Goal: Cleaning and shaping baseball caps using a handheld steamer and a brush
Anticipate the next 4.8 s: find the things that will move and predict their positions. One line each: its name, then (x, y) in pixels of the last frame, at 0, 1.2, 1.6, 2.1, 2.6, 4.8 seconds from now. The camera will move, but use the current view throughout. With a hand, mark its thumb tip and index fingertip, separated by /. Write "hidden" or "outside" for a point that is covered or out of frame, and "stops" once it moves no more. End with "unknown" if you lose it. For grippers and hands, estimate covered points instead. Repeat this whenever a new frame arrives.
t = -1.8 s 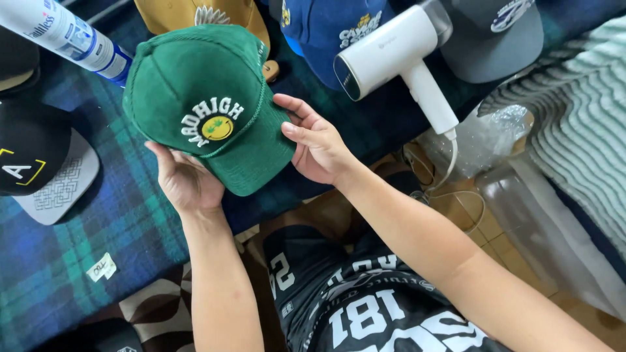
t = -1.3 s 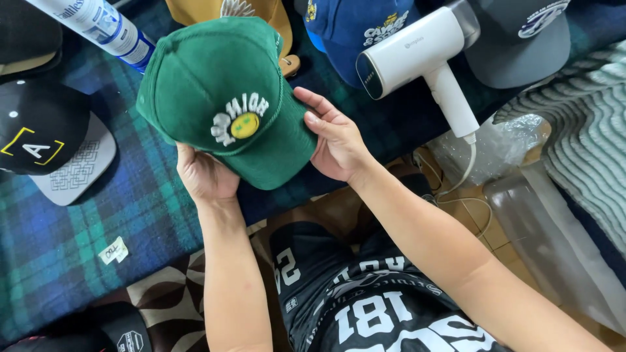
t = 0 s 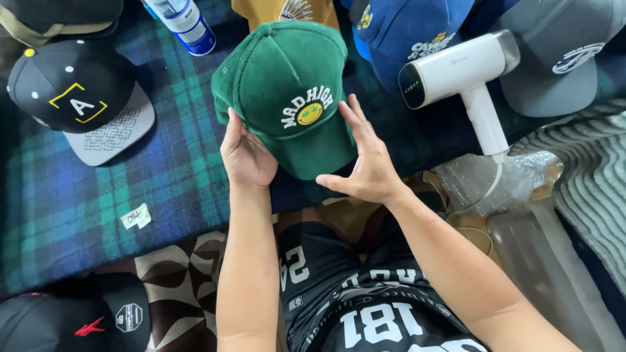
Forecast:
green MADHIGH baseball cap: (289, 96) (339, 86) (312, 87) (76, 105) (81, 99) hidden
left hand: (227, 110)/(248, 93) (371, 152)/(332, 89) (330, 151)/(334, 131) (90, 140)/(90, 136) (132, 127)/(81, 132) unknown
right hand: (317, 180)/(341, 101) (381, 127)/(367, 123) (364, 158)/(349, 109) (326, 147)/(325, 127) (327, 140)/(324, 125) unknown

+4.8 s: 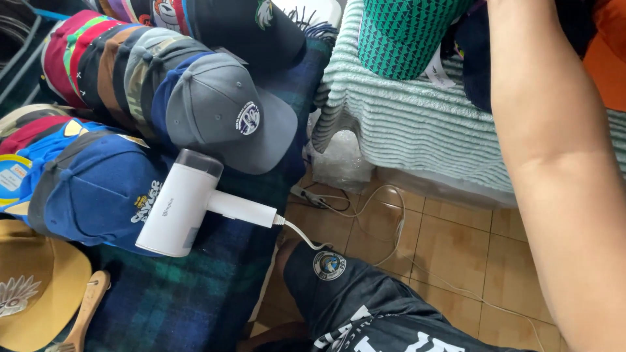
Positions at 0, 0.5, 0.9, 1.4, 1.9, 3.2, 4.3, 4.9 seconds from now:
blue corduroy Mr. BEEF cap: hidden hidden (409, 24) (87, 260) (15, 343) outside outside outside

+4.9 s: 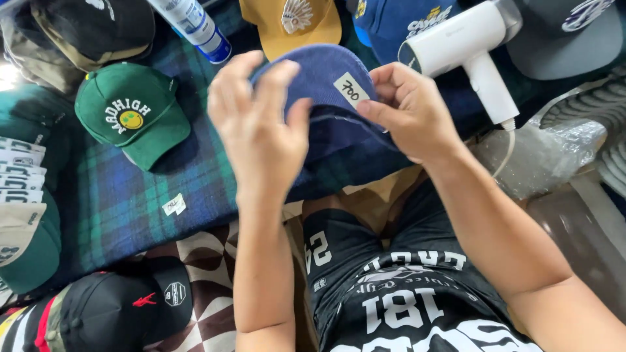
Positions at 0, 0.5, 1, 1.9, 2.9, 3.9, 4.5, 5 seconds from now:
blue corduroy Mr. BEEF cap: (321, 103) (311, 102) (308, 102) (309, 100) (307, 100) (313, 98) (312, 97) (314, 92)
left hand: (307, 103)/(292, 68) (347, 91)/(340, 79) (343, 88)/(334, 76) (348, 89)/(342, 77) (338, 81)/(337, 80) (333, 71)/(335, 72) (341, 64)/(333, 68) (341, 76)/(339, 69)
right hand: (361, 108)/(362, 88) (353, 122)/(345, 77) (352, 124)/(343, 76) (357, 120)/(348, 72) (355, 123)/(343, 74) (356, 119)/(345, 71) (353, 127)/(342, 69) (353, 117)/(345, 67)

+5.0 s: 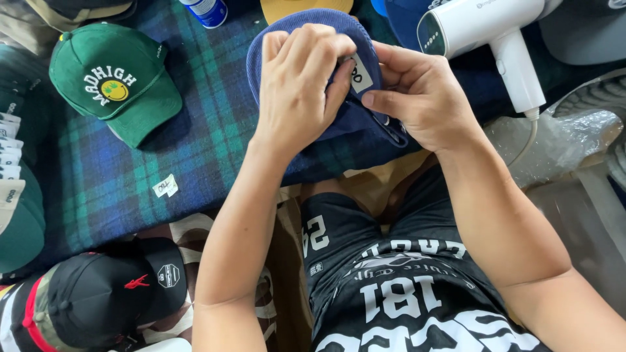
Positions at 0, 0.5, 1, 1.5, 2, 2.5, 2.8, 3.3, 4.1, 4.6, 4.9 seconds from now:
blue corduroy Mr. BEEF cap: (321, 74) (322, 73) (325, 76) (323, 74) (322, 72) (324, 64) (327, 70) (322, 71) (290, 83) (304, 69) (299, 63)
white 700 price sticker: (359, 75) (360, 76) (366, 77) (367, 77) (367, 75) (308, 112) (172, 158) (155, 190) (139, 191) stops
left hand: (354, 57)/(353, 49) (358, 54)/(353, 59) (349, 59)/(358, 43) (353, 21)/(353, 29) (358, 69)/(356, 54) (305, 117)/(299, 124) (182, 157)/(167, 158) (155, 186)/(121, 187) (259, 136)/(252, 111) (265, 117)/(274, 99) (258, 114)/(272, 91)
right hand: (363, 104)/(356, 46) (368, 105)/(360, 46) (371, 105)/(362, 47) (366, 109)/(360, 37) (368, 101)/(369, 38) (376, 94)/(380, 12) (382, 86)/(387, 12) (374, 83)/(374, 17) (386, 111)/(384, 64) (367, 90)/(350, 68) (365, 80)/(347, 65)

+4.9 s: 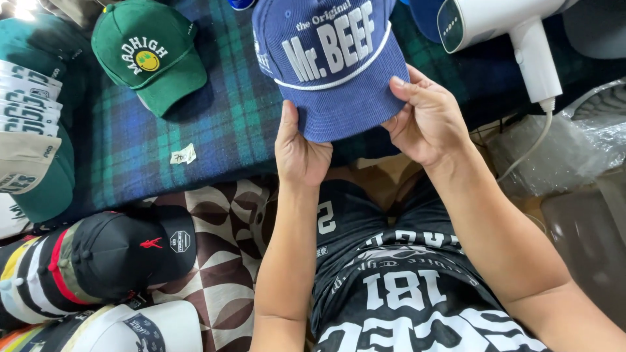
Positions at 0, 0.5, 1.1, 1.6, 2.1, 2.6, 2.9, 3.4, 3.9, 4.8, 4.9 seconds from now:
blue corduroy Mr. BEEF cap: (333, 57) (319, 76) (325, 75) (340, 87) (344, 90) (336, 84) (338, 83) hidden hidden (326, 95) (324, 96)
white handheld steamer: (515, 18) (515, 18) (528, 31) (466, 70) (426, 71) (435, 59) (455, 58) (551, 41) (532, 58) (407, 80) (408, 83)
left hand: (286, 105)/(302, 83) (302, 120)/(280, 95) (303, 110)/(264, 56) (303, 97)/(279, 67) (299, 92)/(277, 72) (339, 147)/(324, 110) (323, 133)/(320, 106) unknown
right hand: (396, 78)/(380, 62) (515, 57)/(557, 26) (520, 86)/(525, 63) (507, 99)/(511, 81) (490, 95)/(487, 60) (500, 83)/(499, 65) (514, 80)/(512, 53) (614, 54)/(597, 67) (582, 98)/(564, 99) (460, 104)/(474, 80) (457, 111)/(468, 86)

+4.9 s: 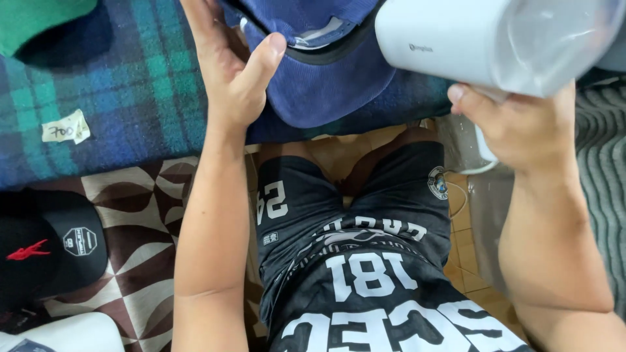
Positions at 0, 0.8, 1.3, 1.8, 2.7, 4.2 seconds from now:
blue corduroy Mr. BEEF cap: (315, 47) (319, 55) (312, 59) (315, 59) (317, 62) (312, 66)
white handheld steamer: (494, 41) (468, 111) (482, 92) (491, 69) (496, 64) (486, 78)
left hand: (279, 39)/outside (291, 59)/outside (292, 59)/outside (288, 56)/outside (300, 67)/(222, 5) (295, 67)/(224, 17)
right hand: (459, 93)/(480, 65) (442, 157)/(494, 100) (439, 136)/(465, 100) (447, 111)/(451, 105) (456, 111)/(461, 108) (445, 126)/(456, 108)

